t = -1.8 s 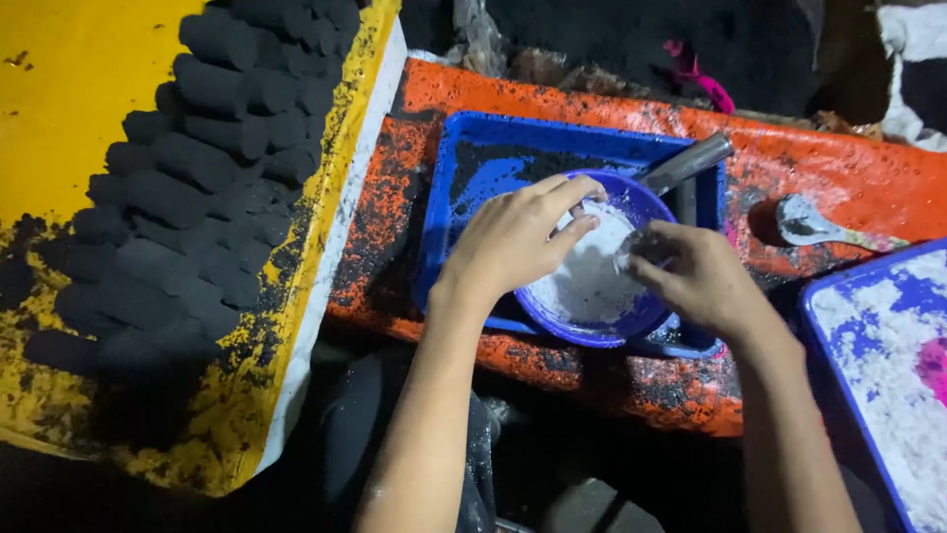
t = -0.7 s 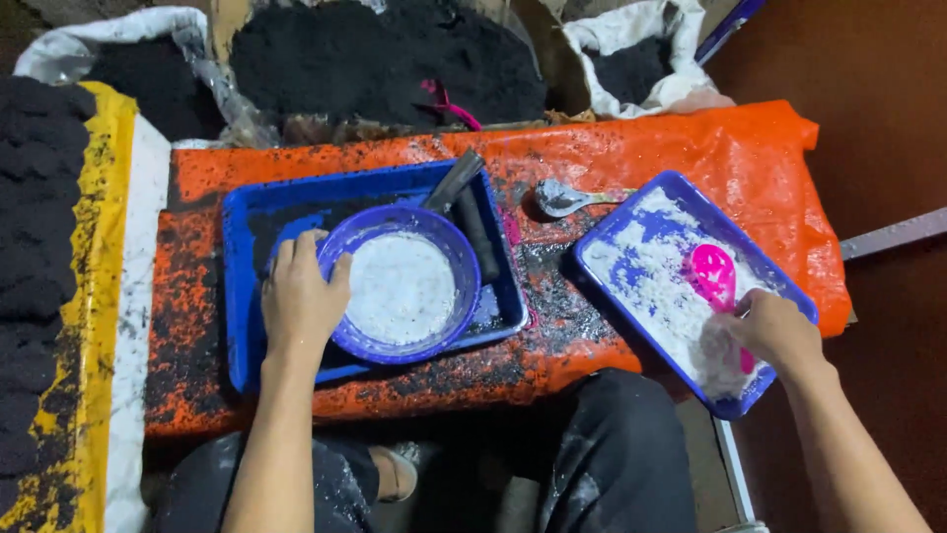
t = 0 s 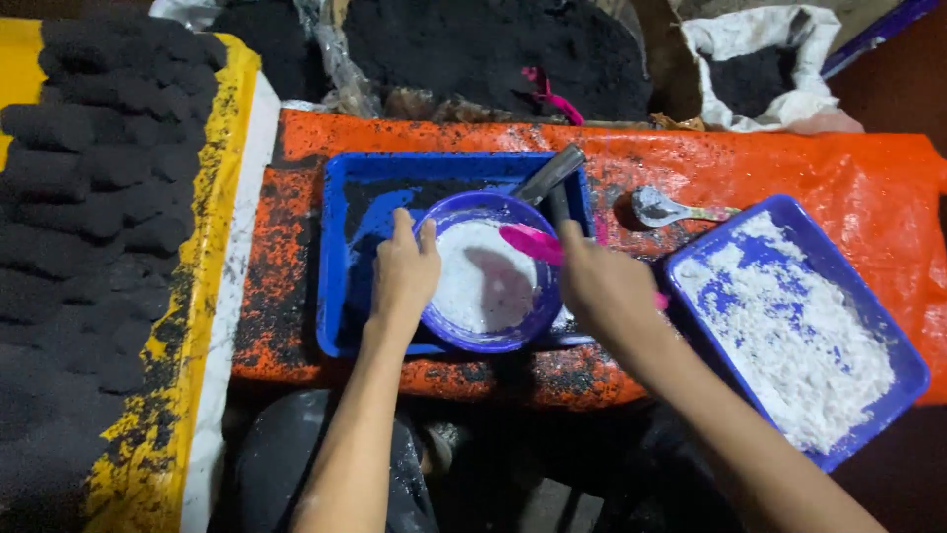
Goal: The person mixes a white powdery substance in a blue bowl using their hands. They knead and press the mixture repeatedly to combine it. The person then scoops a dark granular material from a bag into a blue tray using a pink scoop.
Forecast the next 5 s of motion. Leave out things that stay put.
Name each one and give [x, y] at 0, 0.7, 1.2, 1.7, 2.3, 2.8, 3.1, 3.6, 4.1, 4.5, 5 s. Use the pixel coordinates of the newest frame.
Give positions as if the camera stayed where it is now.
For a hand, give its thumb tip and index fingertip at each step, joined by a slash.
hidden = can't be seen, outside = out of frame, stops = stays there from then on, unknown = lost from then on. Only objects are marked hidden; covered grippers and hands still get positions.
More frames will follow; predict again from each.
round blue bowl: [487, 272] [487, 270] [487, 268] [490, 264] [490, 264] [490, 269] [489, 267] [495, 263] [502, 261] stops
pink plastic scoop: [559, 255] [504, 234] [467, 217] [492, 291] [529, 229] [520, 244] [509, 253] [501, 270] [589, 226] [781, 316] [718, 302]
left hand: [427, 227]/[408, 218] [423, 222]/[423, 221] [422, 214]/[424, 213] [425, 207]/[417, 208] [434, 211]/[432, 218] [432, 215]/[431, 220] [430, 214]/[429, 222] [433, 215]/[431, 224] [440, 212]/[433, 229] [456, 216]/[436, 197] [444, 212]/[447, 198]
right hand: [569, 270]/[564, 239] [527, 260]/[528, 260] [493, 246]/[497, 252] [528, 311]/[507, 287] [560, 251]/[572, 257] [542, 265]/[566, 282] [537, 276]/[551, 293] [532, 278]/[518, 263] [594, 230]/[611, 205] [786, 336]/[805, 303] [482, 276]/[482, 234]

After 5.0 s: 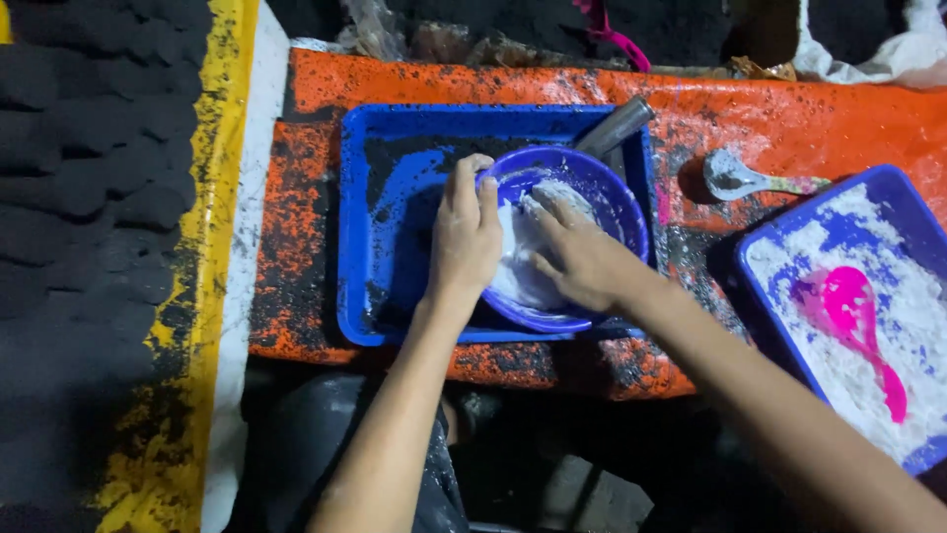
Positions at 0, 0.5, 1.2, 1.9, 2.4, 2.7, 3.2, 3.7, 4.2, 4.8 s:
round blue bowl: [559, 238] [559, 237] [561, 239] [558, 232] [556, 237] [553, 238] [555, 239] [550, 240] [513, 211] [519, 210]
white doughy mixture: [536, 249] [544, 240] [546, 246] [549, 245] [551, 249] [551, 243] [545, 244] [544, 247] [519, 207] [516, 215]
left hand: [486, 184]/[490, 165] [475, 194]/[486, 162] [501, 182]/[515, 151] [470, 191]/[481, 157] [468, 198]/[478, 168] [468, 198]/[476, 171] [465, 197]/[479, 170] [467, 195]/[478, 168] [444, 164]/[455, 136] [443, 158]/[457, 132]
right hand: [527, 260]/[528, 208] [560, 301]/[534, 280] [563, 282]/[543, 223] [520, 236]/[519, 200] [501, 215]/[519, 215] [496, 234]/[497, 229] [519, 281]/[507, 267] [544, 311]/[511, 263] [525, 290]/[506, 239] [536, 185]/[538, 183]

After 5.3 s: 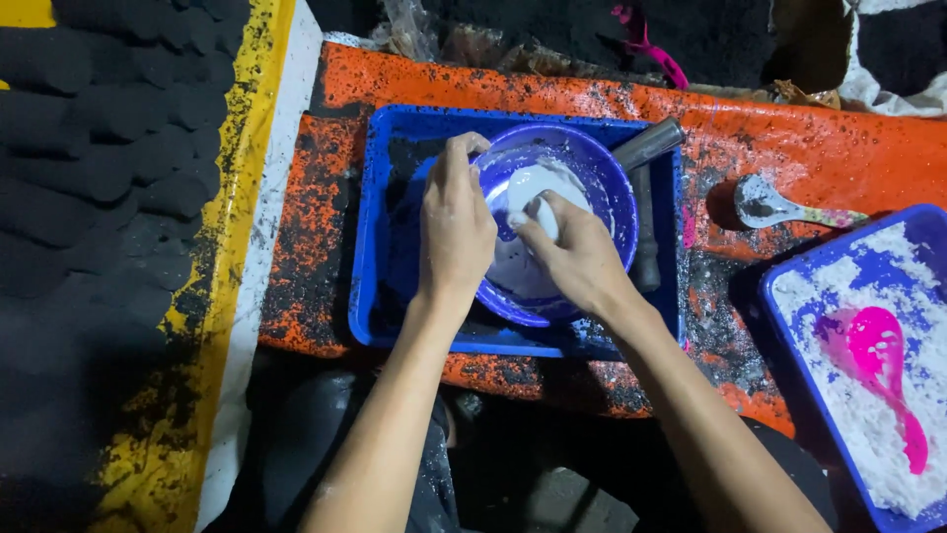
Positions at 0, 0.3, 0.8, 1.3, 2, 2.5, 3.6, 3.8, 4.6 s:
round blue bowl: [549, 224] [547, 225] [551, 227] [567, 243] [573, 245] stops
white doughy mixture: [539, 227] [538, 230] [540, 228] [551, 261] [552, 267] [553, 264] [554, 248] [549, 249] [559, 240]
left hand: [472, 168]/[486, 143] [466, 167]/[480, 138] [477, 168]/[488, 136] [494, 182]/[513, 163] [502, 205]/[523, 163] [503, 189]/[520, 166] [506, 185]/[521, 170] [502, 188]/[513, 172] [500, 184]/[512, 169]
right hand: [518, 225]/[521, 229] [537, 235]/[534, 203] [519, 256]/[507, 210] [594, 249]/[561, 220] [587, 304]/[560, 230] [556, 310]/[549, 233] [567, 285]/[564, 244] [539, 231]/[544, 225] [521, 288]/[545, 214]

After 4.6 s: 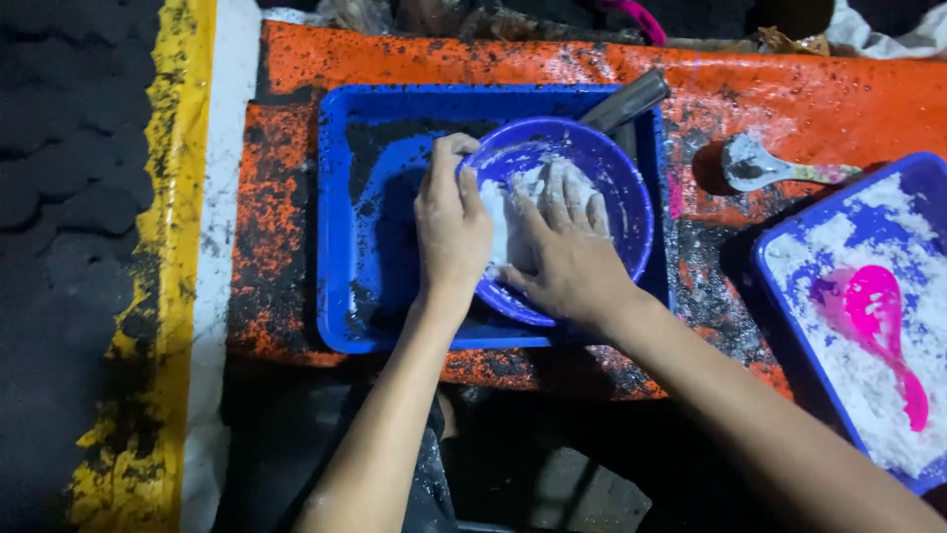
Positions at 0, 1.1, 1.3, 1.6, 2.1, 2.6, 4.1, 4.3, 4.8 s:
left hand: [465, 167]/[476, 149] [462, 171]/[473, 147] [462, 170]/[473, 142] [463, 171]/[460, 128] [466, 172]/[466, 123] [491, 170]/[511, 107] [544, 267]/[552, 205] [549, 269]/[553, 206] [558, 278]/[559, 207]
right hand: [499, 277]/[519, 195] [514, 209]/[521, 200] [515, 213]/[535, 212] [522, 229]/[539, 218] [575, 240]/[574, 214] [564, 254]/[562, 225] [607, 228]/[588, 209] [599, 230]/[584, 212] [612, 208]/[596, 196]

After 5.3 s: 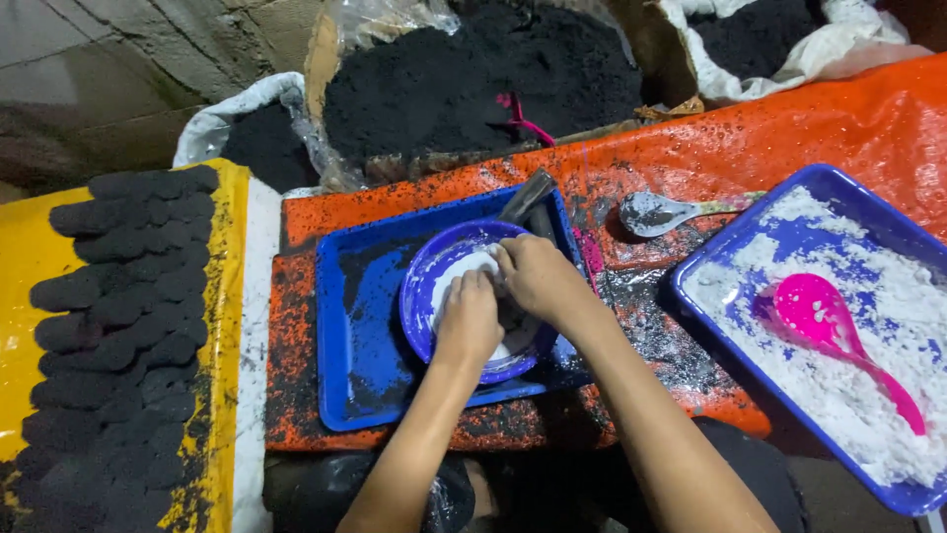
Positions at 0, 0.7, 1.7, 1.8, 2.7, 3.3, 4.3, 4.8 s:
left hand: [485, 316]/[483, 283] [479, 295]/[475, 305] [504, 320]/[500, 298] [507, 323]/[504, 292] [494, 288]/[502, 279] [468, 326]/[464, 296] [457, 311]/[456, 278] [460, 313]/[456, 289]
right hand: [499, 251]/[497, 259] [503, 264]/[491, 255] [495, 246]/[492, 231] [498, 245]/[495, 232] [505, 249]/[499, 218] [499, 267]/[487, 260] [481, 342]/[475, 267] [483, 343]/[482, 281]

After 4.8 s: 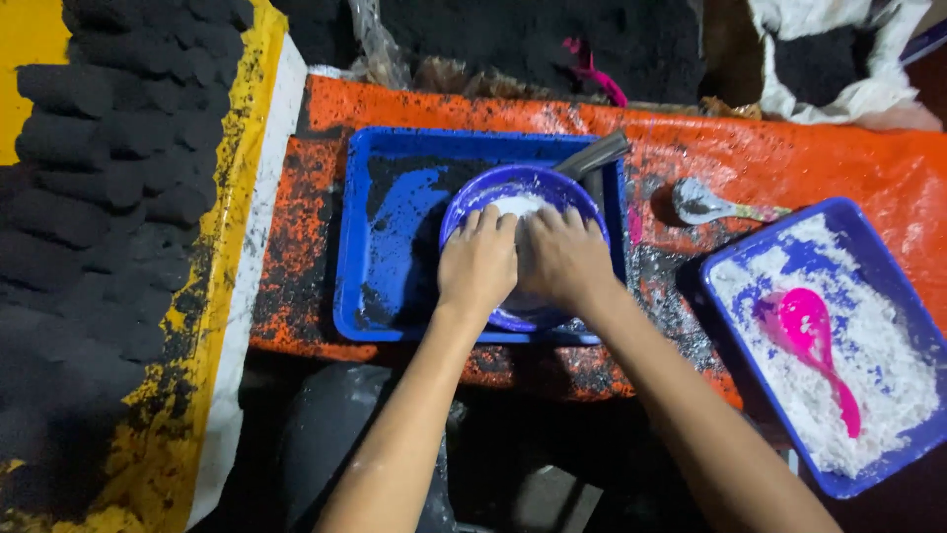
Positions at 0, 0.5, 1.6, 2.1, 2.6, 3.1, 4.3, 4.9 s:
white doughy mixture: [519, 244] [523, 254] [520, 260] [516, 268] [517, 257] [517, 258] stops
left hand: [509, 249]/[509, 223] [511, 238]/[511, 231] [523, 213]/[521, 189] [534, 219]/[538, 209] [527, 301]/[534, 266] [516, 288]/[535, 257] [490, 239]/[513, 237] [507, 256]/[527, 238]
right hand: [520, 284]/[532, 223] [513, 287]/[545, 243] [527, 270]/[526, 243] [528, 306]/[518, 258] [547, 311]/[544, 252] [519, 309]/[550, 259] [488, 316]/[512, 301] [521, 310]/[531, 288]

